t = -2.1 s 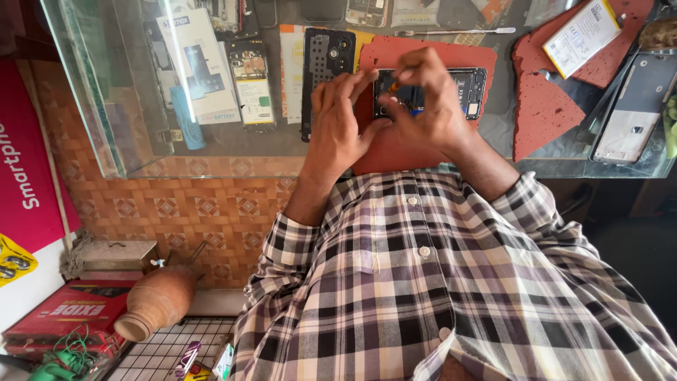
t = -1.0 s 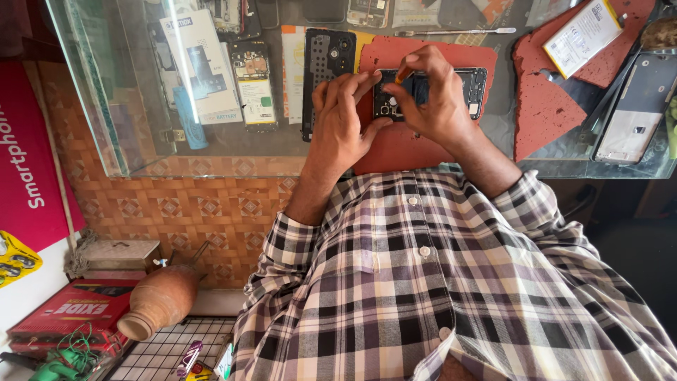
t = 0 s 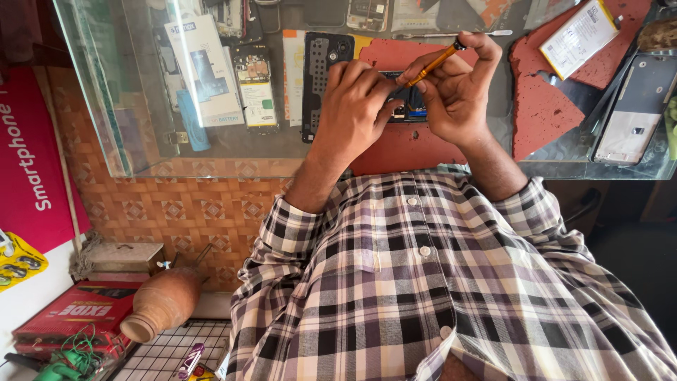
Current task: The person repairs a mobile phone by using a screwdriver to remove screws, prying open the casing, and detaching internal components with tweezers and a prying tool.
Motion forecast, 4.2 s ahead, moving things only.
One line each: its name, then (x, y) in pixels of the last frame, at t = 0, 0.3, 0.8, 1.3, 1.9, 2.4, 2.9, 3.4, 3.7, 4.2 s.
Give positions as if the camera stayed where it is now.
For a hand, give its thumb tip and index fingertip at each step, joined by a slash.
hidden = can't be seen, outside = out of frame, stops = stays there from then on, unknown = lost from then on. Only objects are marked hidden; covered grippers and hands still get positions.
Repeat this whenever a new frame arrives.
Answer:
orange precision screwdriver: (432, 66) (423, 66) (371, 74) (374, 66) (372, 64) (361, 66) (375, 63) (389, 64) (403, 61) (445, 71)
opened smartphone with blue battery: (425, 96) (424, 96) (424, 96) (423, 93) (419, 90) (415, 87) (424, 86) (432, 92) (428, 96) (413, 97)
left hand: (400, 102)/(391, 87) (348, 85)/(341, 81) (327, 86)/(322, 71) (386, 126)/(362, 86) (380, 124)/(362, 89) (372, 122)/(360, 87) (386, 120)/(366, 86) (396, 122)/(374, 88) (368, 96)/(364, 88) (368, 85)/(358, 82)
right hand: (421, 77)/(458, 39) (408, 81)/(446, 47) (382, 86)/(378, 80) (368, 84)/(378, 64) (365, 73)/(375, 44) (378, 89)/(370, 63) (381, 65)/(376, 46) (386, 70)/(392, 44) (400, 74)/(414, 41) (430, 80)/(471, 49)

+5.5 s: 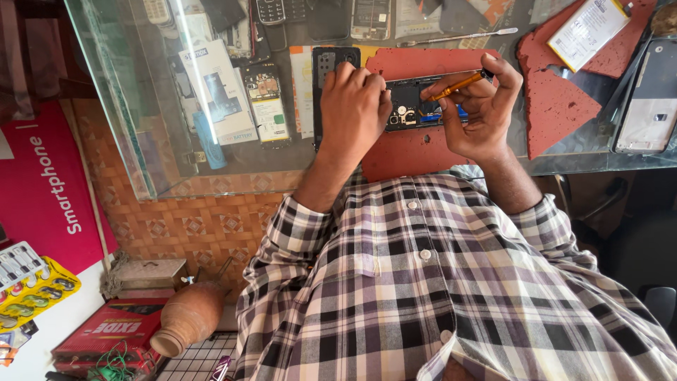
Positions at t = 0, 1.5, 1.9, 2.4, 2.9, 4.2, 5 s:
orange precision screwdriver: (457, 86) (407, 110) (402, 118) hidden hidden (395, 110) (492, 80)
opened smartphone with blue battery: (423, 103) (435, 95) stops
left hand: (386, 90)/(378, 88) (396, 133)/(372, 75) (392, 124)/(369, 73) (391, 121)/(367, 72) (395, 127)/(366, 70) (394, 126)/(366, 71) (388, 117)/(383, 116)
right hand: (445, 97)/(482, 59) (401, 117)/(424, 96) (384, 130)/(382, 118) (393, 126)/(388, 121) (392, 119)/(390, 108) (382, 115)/(394, 88) (468, 88)/(521, 58)

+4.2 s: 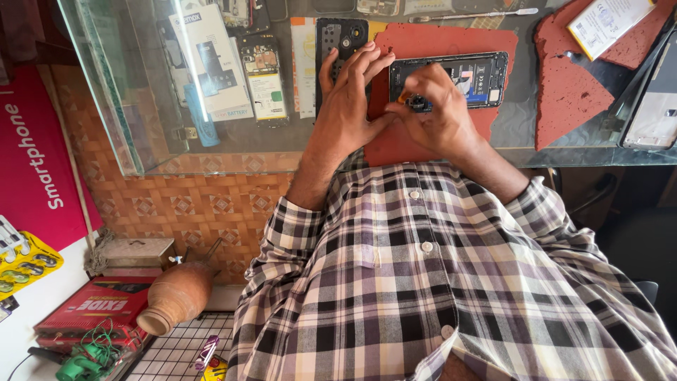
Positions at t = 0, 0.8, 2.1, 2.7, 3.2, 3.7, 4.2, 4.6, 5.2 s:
orange precision screwdriver: (405, 97) (513, 71) (415, 113) (416, 108) (417, 105) (419, 102) (438, 98) (477, 79) (498, 80)
left hand: (400, 114)/(377, 52) (395, 104)/(390, 103) (338, 82)/(339, 67) (387, 119)/(378, 74) (406, 119)/(394, 61) (404, 117)/(393, 59) (406, 121)/(391, 66) (403, 114)/(400, 103) (400, 114)/(395, 110)
right hand: (390, 102)/(407, 73) (485, 79)/(549, 48) (416, 121)/(423, 105) (416, 108)/(418, 97) (408, 107)/(422, 88) (406, 102)/(420, 76) (432, 104)/(454, 79) (460, 91)/(507, 56) (474, 91)/(531, 56)

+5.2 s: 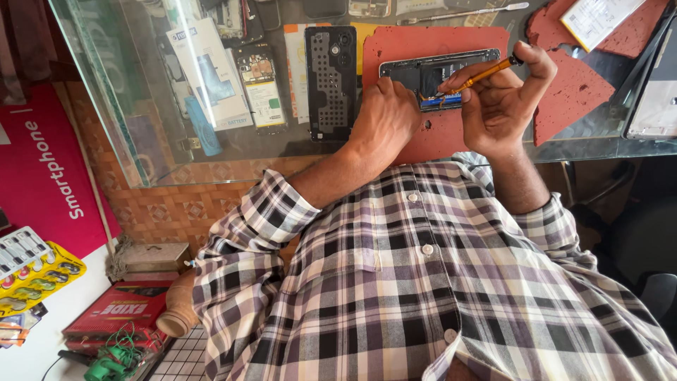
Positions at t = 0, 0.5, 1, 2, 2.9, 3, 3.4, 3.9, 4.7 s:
orange precision screwdriver: (487, 73) (439, 69) (433, 56) (497, 92) (480, 90) (484, 84) (479, 91) (485, 81) (335, 123)
opened smartphone with blue battery: (439, 81) (436, 84) (430, 86) (421, 69) (417, 69) (417, 69) (417, 69) (416, 70) (281, 148)
black phone back cover: (331, 84) (331, 84) (331, 84) (331, 84) (332, 82) (330, 81) (305, 80) (310, 83) (310, 83)
left hand: (393, 111)/(388, 107) (384, 107)/(376, 95) (401, 131)/(375, 52) (399, 109)/(390, 42) (322, 62)/(318, 38) (313, 65)/(315, 47) (295, 61)/(303, 41) (446, 102)/(448, 84) (329, 144)/(323, 141)
right hand: (464, 85)/(517, 48) (429, 79)/(477, 42) (418, 65)/(458, 43) (482, 99)/(528, 87) (465, 91)/(490, 81) (473, 85)/(499, 71) (474, 101)/(506, 86) (482, 86)/(513, 72) (343, 133)/(341, 104)

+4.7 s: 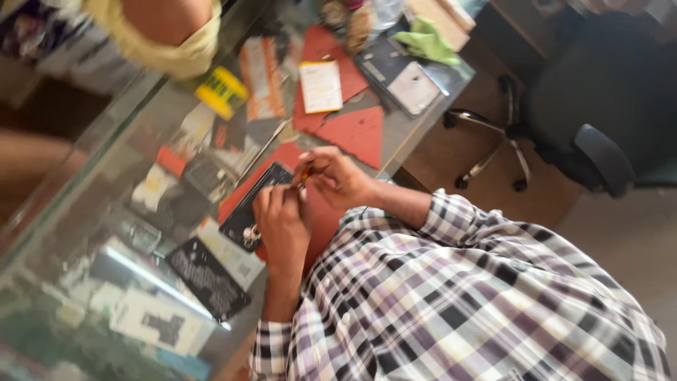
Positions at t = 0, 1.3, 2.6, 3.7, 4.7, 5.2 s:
orange precision screwdriver: (307, 173) (449, 100) (461, 100) (417, 122) (425, 112) (420, 119)
opened smartphone with blue battery: (260, 206) (352, 120) (358, 115) stops
left hand: (304, 192)/(298, 191) (388, 131)/(385, 127) (386, 108)/(387, 104) (373, 264)/(389, 213) outside (388, 134)/(376, 113)
right hand: (317, 179)/(306, 156) (432, 111)/(476, 84) (446, 110)/(494, 88) (417, 132)/(430, 127) (410, 117)/(443, 103) (417, 128)/(435, 112)

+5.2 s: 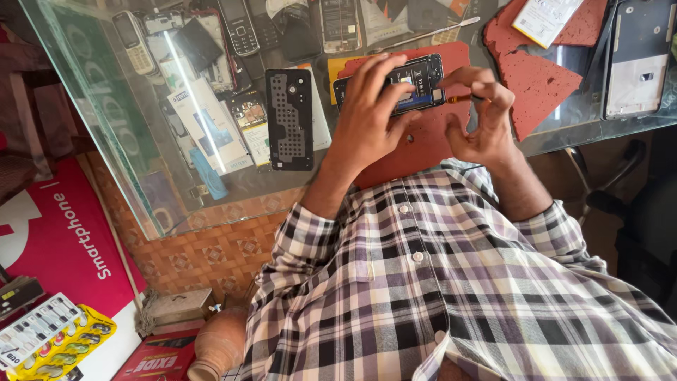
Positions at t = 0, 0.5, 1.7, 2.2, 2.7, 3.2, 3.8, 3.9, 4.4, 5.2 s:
orange precision screwdriver: (459, 98) (464, 89) (459, 74) (458, 81) (458, 71) (465, 69) (487, 63) (483, 56) (455, 68) (465, 56)
left hand: (421, 114)/(410, 90) (436, 114)/(431, 79) (437, 108)/(421, 56) (439, 109)/(421, 58) (439, 109)/(421, 60) (438, 108)/(421, 62) (440, 108)/(424, 69) (439, 109)/(425, 71) (437, 109)/(423, 63) (440, 108)/(419, 61)
right hand: (453, 109)/(478, 91) (460, 96)/(491, 68) (445, 76)/(477, 58) (457, 94)/(471, 77) (448, 81)/(479, 52) (446, 73)/(483, 47) (470, 71)/(514, 40) (466, 67)/(518, 36) (450, 73)/(478, 51) (443, 59)/(480, 26)

